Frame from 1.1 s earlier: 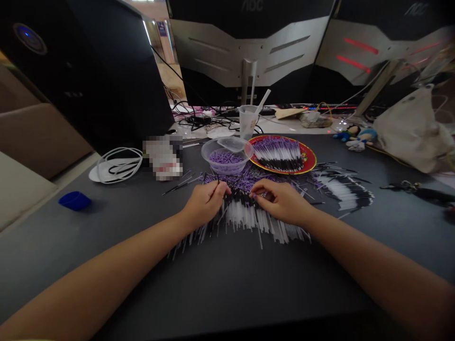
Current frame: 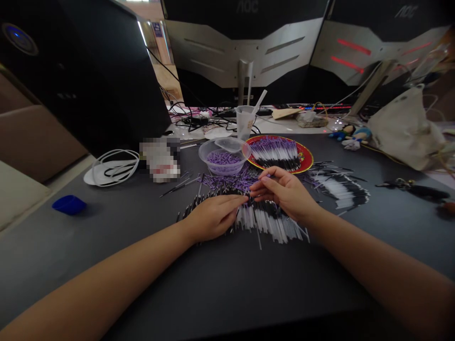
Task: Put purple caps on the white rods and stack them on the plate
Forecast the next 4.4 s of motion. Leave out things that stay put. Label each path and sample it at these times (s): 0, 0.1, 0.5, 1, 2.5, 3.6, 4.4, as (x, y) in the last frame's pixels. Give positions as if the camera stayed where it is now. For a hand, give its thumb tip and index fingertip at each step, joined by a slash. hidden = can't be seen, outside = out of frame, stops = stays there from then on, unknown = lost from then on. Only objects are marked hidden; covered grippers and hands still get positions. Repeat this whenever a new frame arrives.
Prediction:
small purple cap: (266, 176) (265, 177) (255, 188) (254, 189) (250, 198) (260, 176) (255, 192)
left hand: (234, 211)/(250, 199) (233, 206)/(245, 199) (235, 209)/(247, 204) (235, 210)/(246, 205) (232, 199)/(237, 194) (235, 205)/(244, 187) (237, 208)/(244, 199)
right hand: (261, 177)/(262, 178) (259, 178)/(261, 179) (255, 186)/(257, 187) (255, 188)/(257, 188) (259, 197)/(252, 196) (266, 175)/(261, 172) (256, 191)/(256, 194)

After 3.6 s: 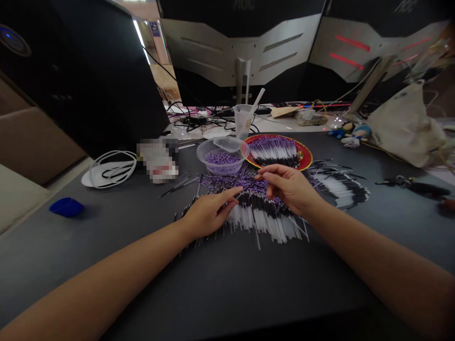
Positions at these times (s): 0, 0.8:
small purple cap: (258, 176) (253, 192)
left hand: (233, 206)/(242, 187) (236, 208)/(243, 199)
right hand: (264, 174)/(259, 172) (254, 191)/(254, 194)

